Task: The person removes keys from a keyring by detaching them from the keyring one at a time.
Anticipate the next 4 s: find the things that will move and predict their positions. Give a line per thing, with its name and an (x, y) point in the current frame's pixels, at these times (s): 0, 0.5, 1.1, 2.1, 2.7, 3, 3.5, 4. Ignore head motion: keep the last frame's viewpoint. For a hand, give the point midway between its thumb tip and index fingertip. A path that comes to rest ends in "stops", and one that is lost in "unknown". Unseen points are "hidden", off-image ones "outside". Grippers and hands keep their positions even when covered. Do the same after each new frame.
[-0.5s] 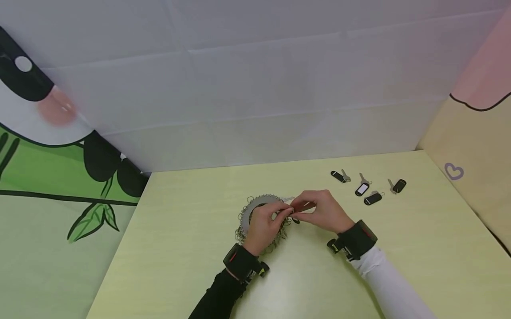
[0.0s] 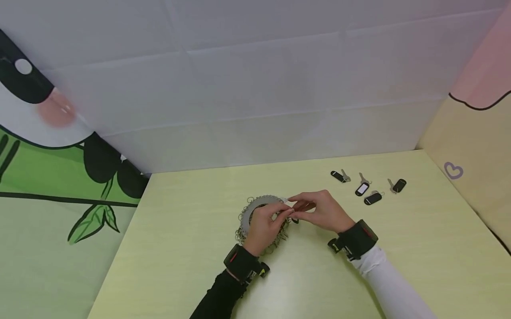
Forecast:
key with white-labeled black tag: (295, 219) (295, 219) (294, 220) (297, 215) (298, 217) (302, 211) (328, 189) (334, 198)
right hand: (283, 208) (283, 208) (283, 208) (286, 210) (287, 209) (292, 202) (325, 184) (332, 193)

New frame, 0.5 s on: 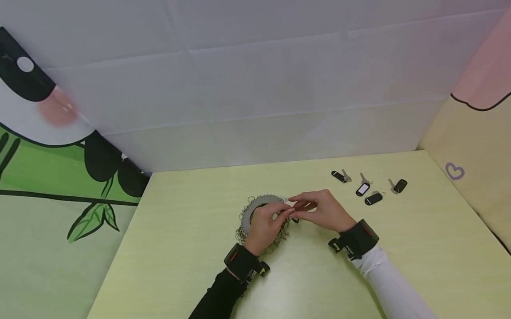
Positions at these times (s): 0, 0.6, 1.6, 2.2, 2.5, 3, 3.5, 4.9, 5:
gray metal key organizer disc with small rings: (263, 219) (264, 219) (264, 220) (263, 220) (263, 220) (264, 221) (264, 221) (270, 214) (272, 212)
key with white-labeled black tag: (295, 218) (294, 218) (297, 214) (298, 216) (302, 210) (328, 189) (335, 198) (340, 192) (340, 192)
right hand: (283, 208) (283, 208) (286, 209) (287, 209) (293, 202) (325, 184) (332, 193) (300, 195) (295, 197)

